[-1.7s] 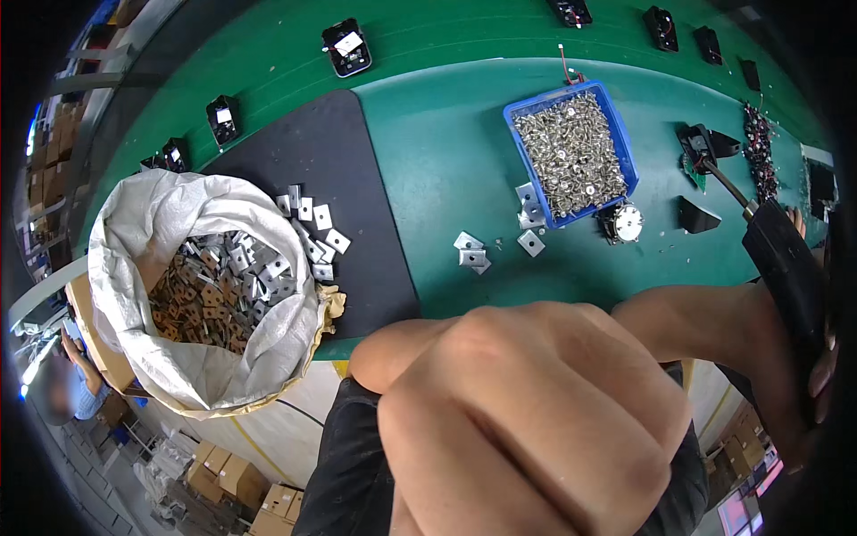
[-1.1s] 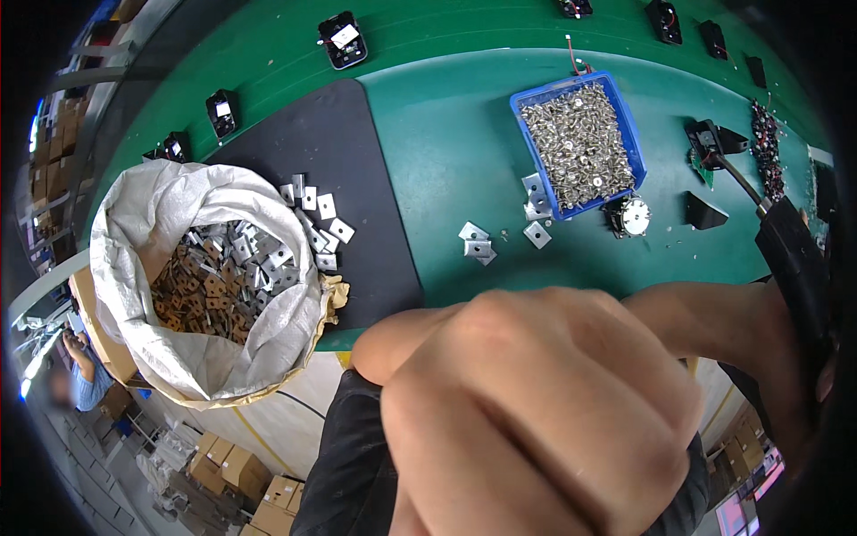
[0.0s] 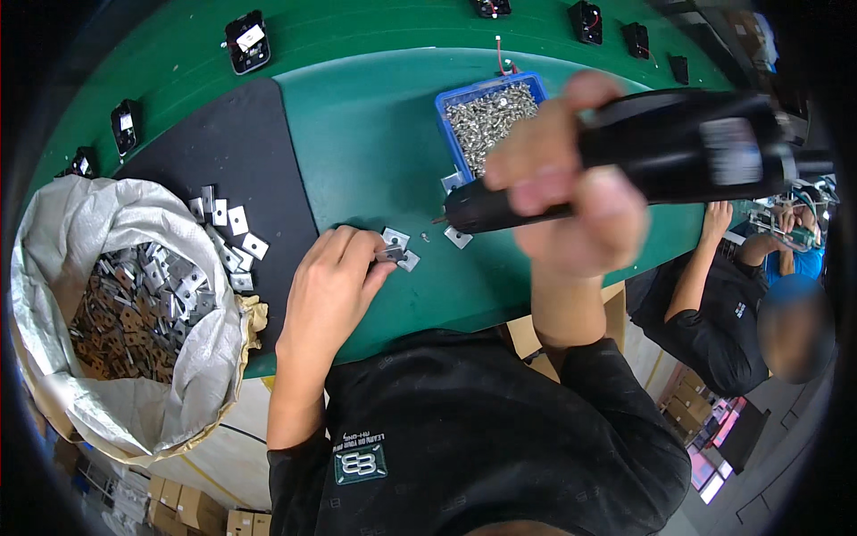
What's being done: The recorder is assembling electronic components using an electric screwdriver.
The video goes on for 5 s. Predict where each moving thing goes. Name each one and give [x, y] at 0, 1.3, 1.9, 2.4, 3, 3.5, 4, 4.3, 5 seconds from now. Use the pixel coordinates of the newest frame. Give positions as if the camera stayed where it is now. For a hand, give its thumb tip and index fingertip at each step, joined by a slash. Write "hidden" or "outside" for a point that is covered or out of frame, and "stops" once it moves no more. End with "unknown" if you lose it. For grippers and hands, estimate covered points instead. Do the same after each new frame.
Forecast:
black electric screwdriver: [643, 150] [749, 226] [739, 214] [722, 211] [724, 241] [717, 238] [696, 133] [606, 90] [575, 81]
black plastic housing with red wire: [491, 7] [491, 7] [444, 14] [390, 118] [396, 102] [396, 102] [396, 102] [392, 132] [391, 127]
small metal plate with hole: [388, 253] outside [436, 9] [394, 108] stops
left hand: [384, 269]/[375, 249] outside [427, 14]/outside [387, 110]/[382, 86] [475, 198]/[482, 147] [490, 194]/[487, 168] [402, 169]/[395, 61] [410, 169]/[415, 87] [414, 164]/[420, 87]

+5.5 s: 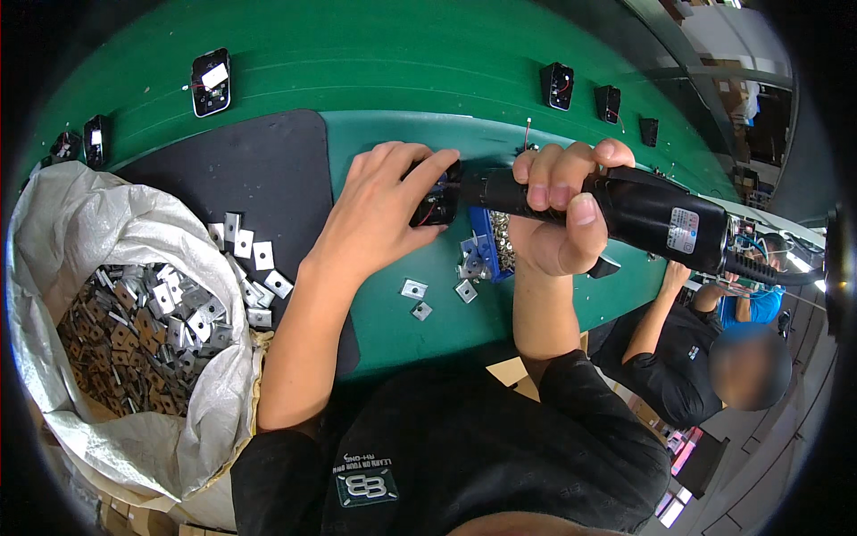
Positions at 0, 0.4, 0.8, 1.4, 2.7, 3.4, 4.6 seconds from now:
black electric screwdriver: [609, 208] [607, 210] [606, 212] [598, 223] [693, 202] [718, 231] [707, 233]
black plastic housing with red wire: [438, 198] [438, 199] [437, 199] [436, 199] [310, 66] stops
black plastic housing with red wire: [558, 86] [558, 86] [558, 86] [558, 86] [558, 86] [558, 86] [386, 181]
small metal plate with hole: [414, 288] [414, 288] [414, 288] [414, 288] [413, 292] [515, 54] [398, 173]

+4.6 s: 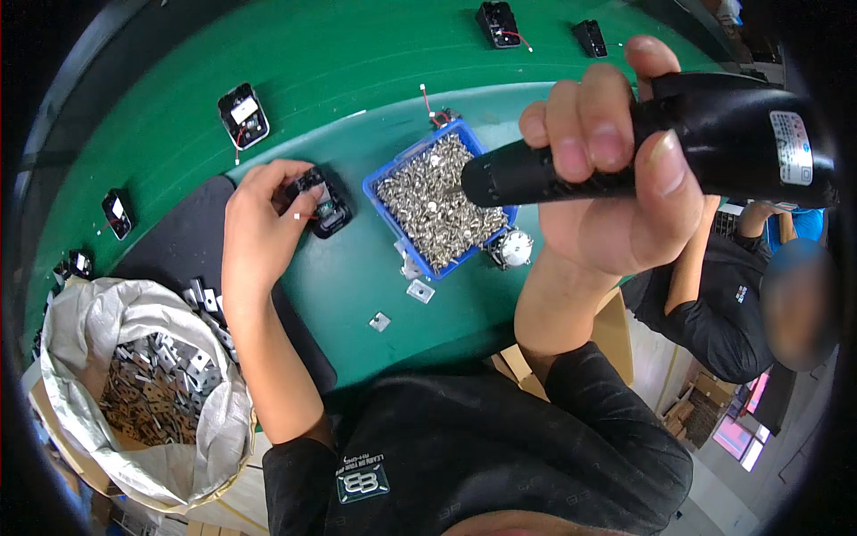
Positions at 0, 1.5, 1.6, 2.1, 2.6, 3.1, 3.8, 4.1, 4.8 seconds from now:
black electric screwdriver: [656, 150] [645, 265] [642, 265] [631, 286] [531, 222] [429, 181] [400, 188] [381, 212] [555, 87]
black plastic housing with red wire: [320, 204] [316, 229] [316, 229] [316, 229] [333, 232] [350, 222] [346, 219] [344, 220] [290, 123]
small metal plate with hole: [319, 196] [316, 227] [316, 227] [316, 227] hidden hidden hidden hidden [280, 125]
left hand: [312, 194]/[305, 173] [427, 261]/[418, 237] [426, 263]/[418, 237] [418, 269]/[407, 243] [348, 260]/[341, 185] [376, 244]/[344, 175] [374, 242]/[340, 171] [374, 241]/[340, 171] [311, 148]/[270, 84]
right hand: [672, 177]/[627, 15] [748, 356]/[779, 204] [742, 374]/[786, 237] [717, 401]/[775, 273] [618, 303]/[608, 114] [466, 216]/[434, 83] [396, 208]/[396, 117] [352, 250]/[372, 183] [440, 94]/[477, 27]

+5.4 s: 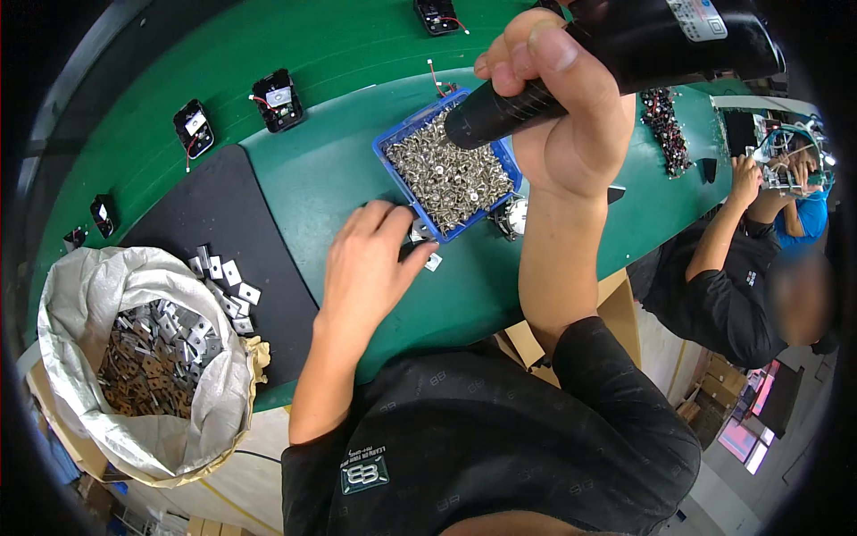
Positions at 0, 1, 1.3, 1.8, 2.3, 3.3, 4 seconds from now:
black electric screwdriver: [609, 60] [667, 60] [662, 53] [649, 73] [634, 81] [678, 108] [673, 104]
black plastic housing with red wire: [277, 100] [277, 100] [277, 100] [277, 100] [280, 99] [220, 114] [220, 114]
black plastic housing with red wire: [437, 13] [437, 13] [415, 12] [348, 178] [316, 192] stops
small metal plate with hole: [418, 233] [422, 15] [413, 12] [343, 170] [340, 197] hidden hidden
left hand: [421, 246]/[406, 222] [413, 19]/[399, 13] [413, 7]/outside [329, 169]/[318, 149] [293, 114]/[271, 82] [447, 191]/[443, 162] [457, 190]/[440, 183]
right hand: [532, 22]/outside [623, 91]/[556, 5] [603, 85]/[538, 2] [673, 96]/outside [647, 90]/outside [715, 143]/outside [707, 142]/outside

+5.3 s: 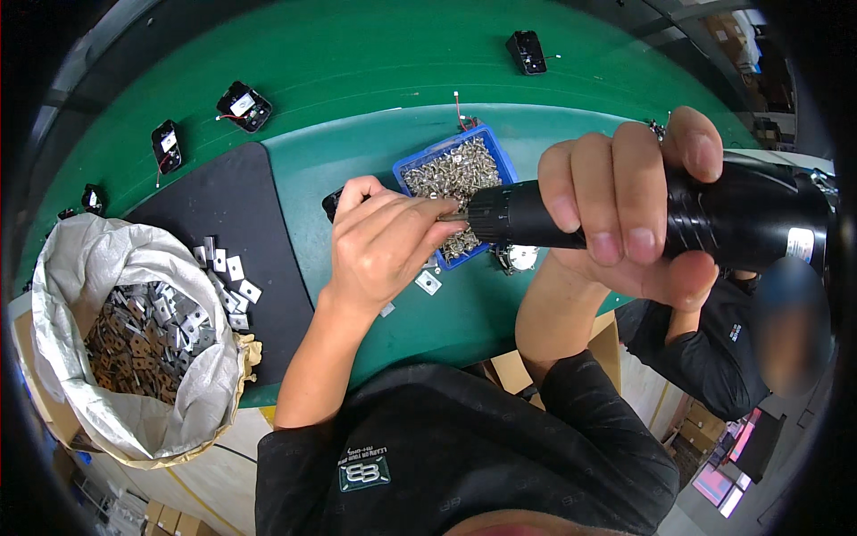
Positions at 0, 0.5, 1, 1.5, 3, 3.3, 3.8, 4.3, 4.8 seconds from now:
black electric screwdriver: [649, 214] [624, 201] [584, 199] [585, 196] [422, 177] [420, 168] [428, 172] [436, 176] [479, 162]
black plastic housing with red wire: [333, 204] [333, 204] [333, 204] [333, 204] [358, 215] stops
left hand: [458, 222]/[443, 211] [450, 222]/[431, 212] [439, 232]/[426, 216] [432, 223]/[423, 214] [373, 248]/[348, 177] stops
right hand: [701, 303]/[715, 153] [676, 306]/[688, 144] [636, 301]/[620, 128] [644, 281]/[616, 118] [382, 201]/[413, 116] [390, 196]/[417, 107] unknown

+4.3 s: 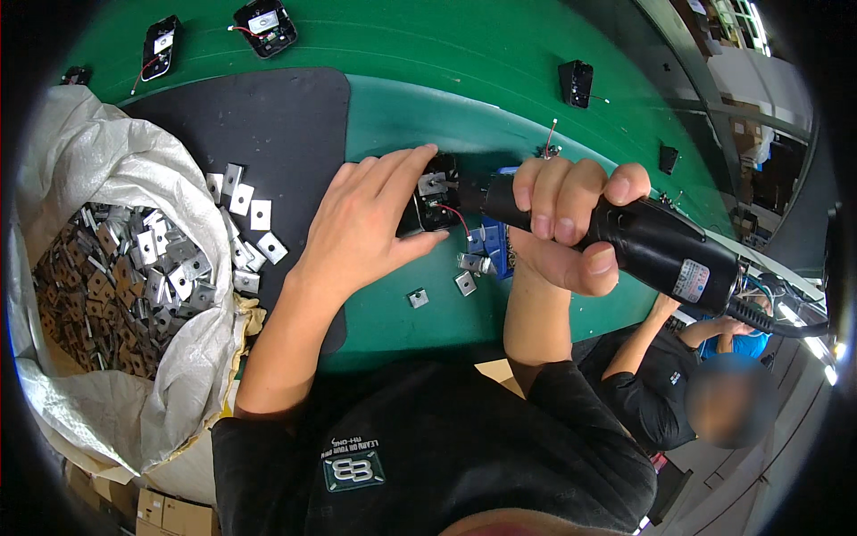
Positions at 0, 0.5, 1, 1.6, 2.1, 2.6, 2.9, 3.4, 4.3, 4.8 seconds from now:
black electric screwdriver: [616, 232] [608, 216] [600, 230] [608, 233] [613, 232] [616, 228] [605, 224] [605, 225] [606, 236] [695, 245]
black plastic housing with red wire: [434, 196] [433, 201] [430, 203] [431, 201] [432, 201] [432, 201] [431, 204] [433, 203] [430, 204] [431, 85]
small metal plate with hole: [431, 184] [431, 184] [431, 184] [431, 184] [431, 184] [431, 184] [431, 184] [431, 184] [431, 184] [435, 76]
left hand: [434, 233]/[433, 151] [427, 236]/[435, 156] [425, 234]/[435, 159] [426, 235]/[435, 157] [426, 236]/[436, 157] [427, 235]/[437, 155] [425, 238]/[439, 160] [426, 238]/[440, 162] [430, 236]/[443, 160] [410, 114]/[432, 45]
right hand: [598, 267]/[620, 175] [679, 291]/[666, 125] [657, 311]/[657, 185] [669, 319]/[674, 187] [683, 310]/[678, 158] [690, 299]/[677, 157] [679, 302]/[665, 156] [676, 303]/[661, 158] [664, 318]/[591, 219] [719, 325]/[737, 191]

